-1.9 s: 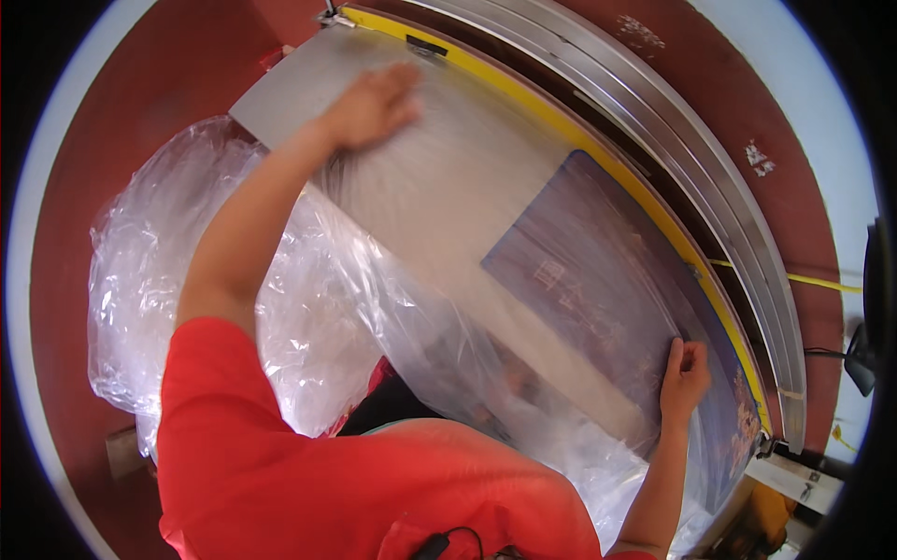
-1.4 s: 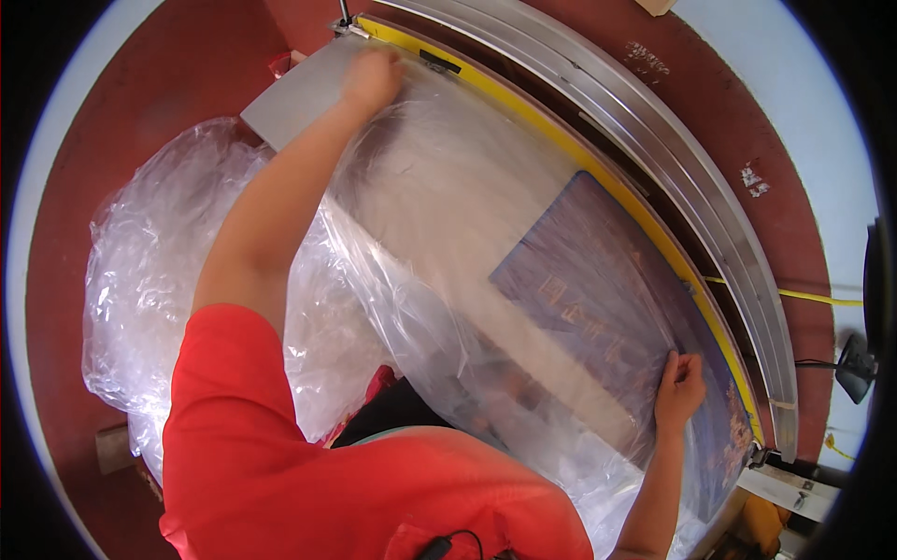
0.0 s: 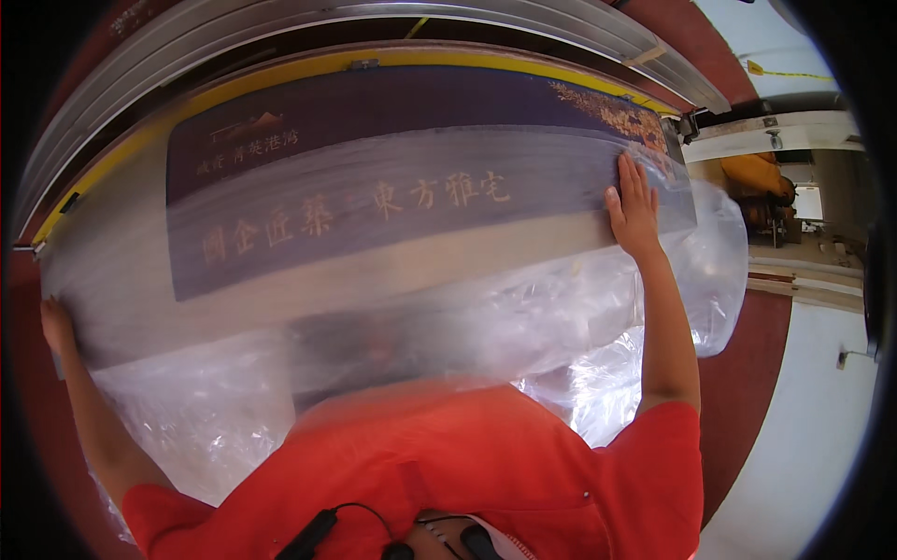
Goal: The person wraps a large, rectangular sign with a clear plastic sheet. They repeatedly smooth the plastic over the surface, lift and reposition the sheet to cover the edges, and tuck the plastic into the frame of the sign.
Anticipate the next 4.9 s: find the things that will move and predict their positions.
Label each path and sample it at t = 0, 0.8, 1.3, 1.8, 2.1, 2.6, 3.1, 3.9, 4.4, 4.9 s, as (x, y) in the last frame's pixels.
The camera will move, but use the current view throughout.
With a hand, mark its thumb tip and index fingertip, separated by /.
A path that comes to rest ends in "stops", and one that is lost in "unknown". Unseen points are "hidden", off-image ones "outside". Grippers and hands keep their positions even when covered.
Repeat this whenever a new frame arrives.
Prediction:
clear plastic sheet: (392, 273) (383, 250) (363, 208) (342, 220) (345, 218) (367, 238) (458, 253) (432, 235) (396, 271) (288, 312)
left hand: (51, 298)/(47, 301) (29, 370)/(28, 360) (53, 203)/(52, 224) (49, 220)/(54, 224) (50, 209)/(58, 203) (38, 314)/(35, 306) (499, 101)/(485, 112) (57, 232)/(56, 236) (58, 271)/(54, 271) (68, 246)/(63, 248)
right hand: (598, 199)/(619, 161) (603, 112)/(599, 120) (602, 73)/(605, 88) (619, 82)/(612, 88) (611, 80)/(600, 86) (536, 91)/(534, 96) (517, 98)/(518, 107) unknown

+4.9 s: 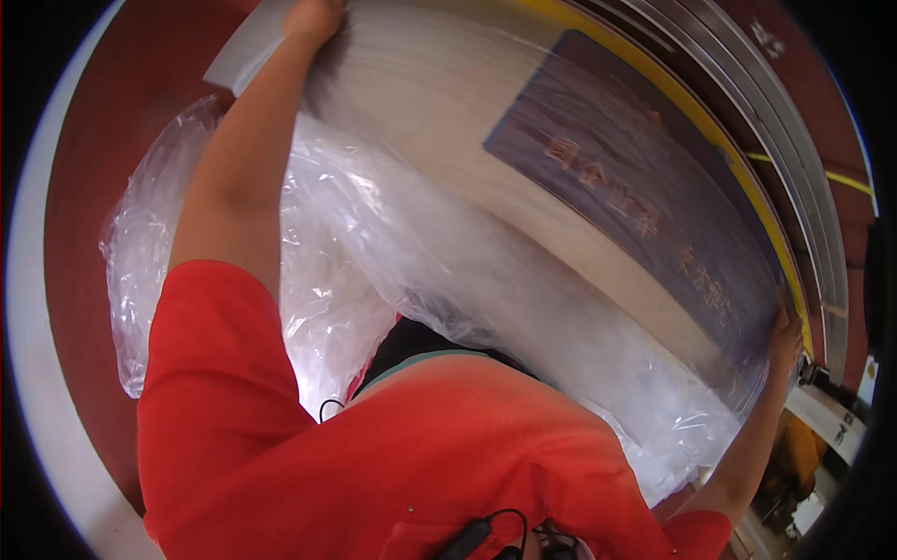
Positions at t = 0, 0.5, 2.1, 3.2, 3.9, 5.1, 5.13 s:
clear plastic sheet: (519, 245) (490, 207) (602, 280) (640, 312) (636, 251) (612, 240) (611, 244)
left hand: outside outside outside (236, 21)/(243, 20) outside outside outside
right hand: (782, 302)/(795, 294) (361, 169)/(362, 145) unknown

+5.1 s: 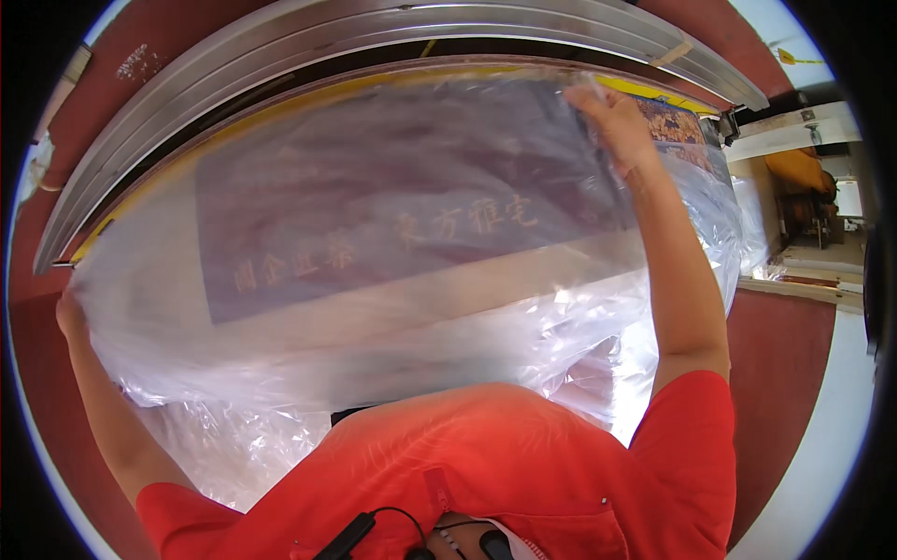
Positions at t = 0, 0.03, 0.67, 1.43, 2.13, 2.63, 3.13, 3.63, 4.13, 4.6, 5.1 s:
clear plastic sheet: (399, 245) (402, 248) (482, 279) (501, 301) (375, 291) (309, 329) (354, 366) (423, 298) (435, 283) (442, 275) (418, 229)
left hand: (74, 285)/(76, 283) (79, 287)/(78, 285) (446, 125)/(430, 137) (113, 238)/(113, 241) (108, 283)/(103, 282) (114, 259)/(111, 263) (112, 253)/(110, 253) (112, 257)/(110, 260) (107, 280)/(106, 285) (79, 281)/(82, 280) (93, 216)/(93, 223)
right hand: (576, 95)/(572, 98) (573, 102)/(569, 105) (538, 147)/(545, 142) unknown

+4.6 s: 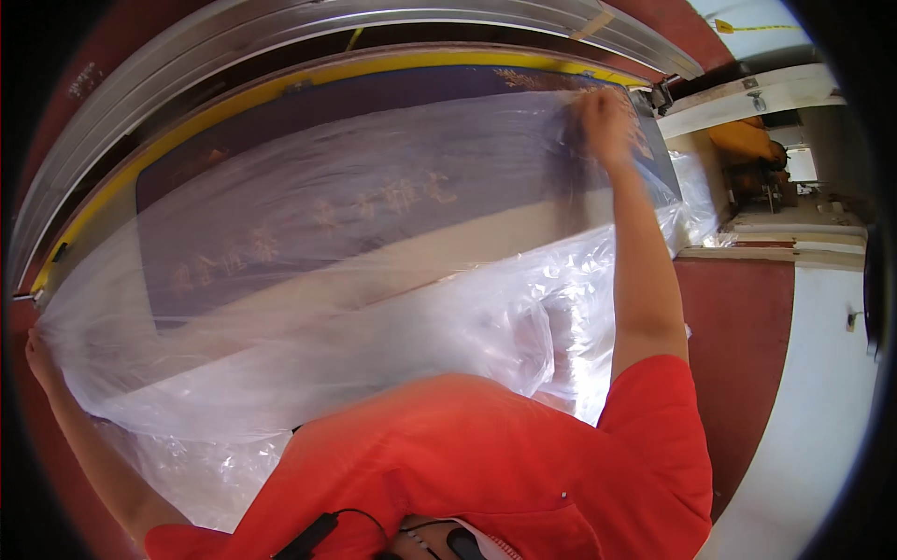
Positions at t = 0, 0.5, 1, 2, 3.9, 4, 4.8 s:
clear plastic sheet: (371, 266) (344, 224) (346, 227) (417, 309) (420, 251) (417, 251) (279, 315)
left hand: (35, 326)/(37, 326) (40, 257)/(41, 265) (35, 271)/(40, 267) (159, 187)/(158, 180) (47, 290)/(41, 290) (44, 307)/(38, 304) (59, 317)/(56, 315)
right hand: (585, 95)/(592, 98) (577, 51)/(581, 66) (591, 63)/(587, 70) (366, 278)/(366, 197) (659, 176)/(676, 144) (632, 179)/(645, 150) (589, 117)/(592, 92)

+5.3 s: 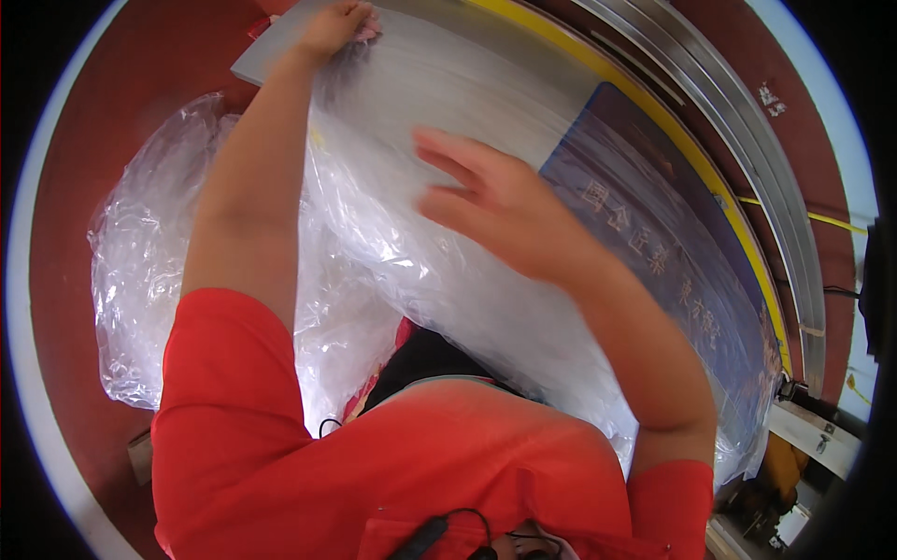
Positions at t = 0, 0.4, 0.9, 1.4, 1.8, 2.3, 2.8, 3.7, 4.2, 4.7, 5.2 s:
clear plastic sheet: (512, 259) (504, 234) (613, 327) (664, 347) (623, 327) (620, 332) (617, 311) (617, 270) (585, 270) (657, 354) (607, 308)
left hand: (362, 10)/(370, 20) (378, 11)/(374, 21) (342, 7)/(332, 10) (322, 10)/(310, 14) (314, 18)/(301, 24) (213, 19)/(229, 14) outside outside outside (723, 280)/(714, 272) (412, 53)/(391, 57)
right hand: (435, 205)/(430, 143) (694, 270)/(687, 295) (719, 494)/(723, 481) (777, 444)/(803, 431) (743, 392)/(762, 386) (744, 333)/(749, 329) (763, 347)/(757, 349) (780, 324)/(773, 322) (745, 282)/(736, 280) (751, 301)/(750, 310) (707, 337)/(741, 321)

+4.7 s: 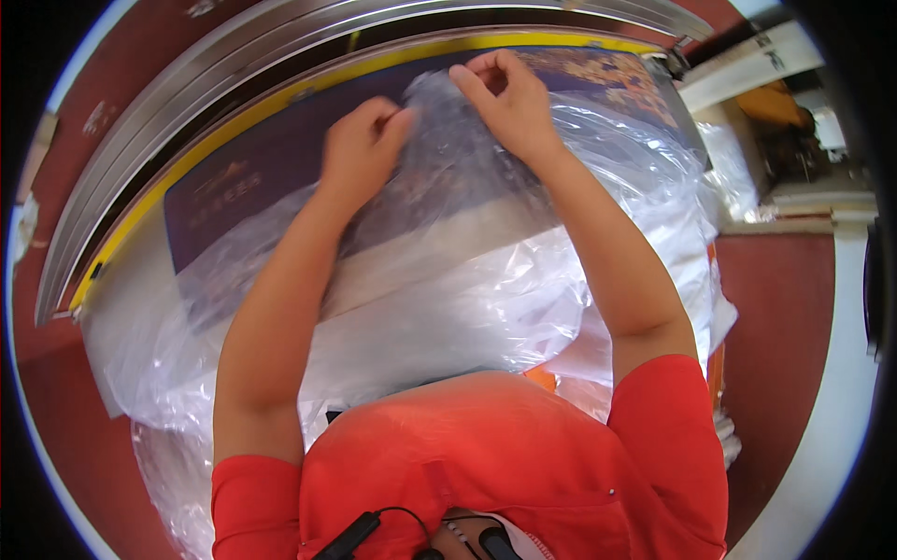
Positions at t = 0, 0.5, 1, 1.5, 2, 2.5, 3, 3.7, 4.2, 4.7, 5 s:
clear plastic sheet: (428, 266) (338, 300) (300, 320) (284, 328) (318, 304) (315, 298) (326, 280) (335, 307) (304, 303) (331, 241) (327, 247)
left hand: (396, 128)/(384, 135) (127, 319)/(127, 332) (138, 303)/(134, 312) (138, 284)/(136, 291) (146, 263)/(143, 269) (151, 248)/(147, 252) (153, 269)/(148, 280) (143, 328)/(142, 329) (99, 338)/(106, 336) (121, 205)/(125, 219) (115, 231)/(121, 235)
right hand: (464, 85)/(486, 88) (463, 181)/(478, 116) (267, 210)/(276, 181) (337, 243)/(359, 226) (455, 104)/(483, 66) (558, 195)/(572, 159) (497, 164)/(526, 105) (507, 116)/(522, 94) (506, 85)/(512, 95) (482, 31)/(488, 48) (513, 32)/(506, 42)

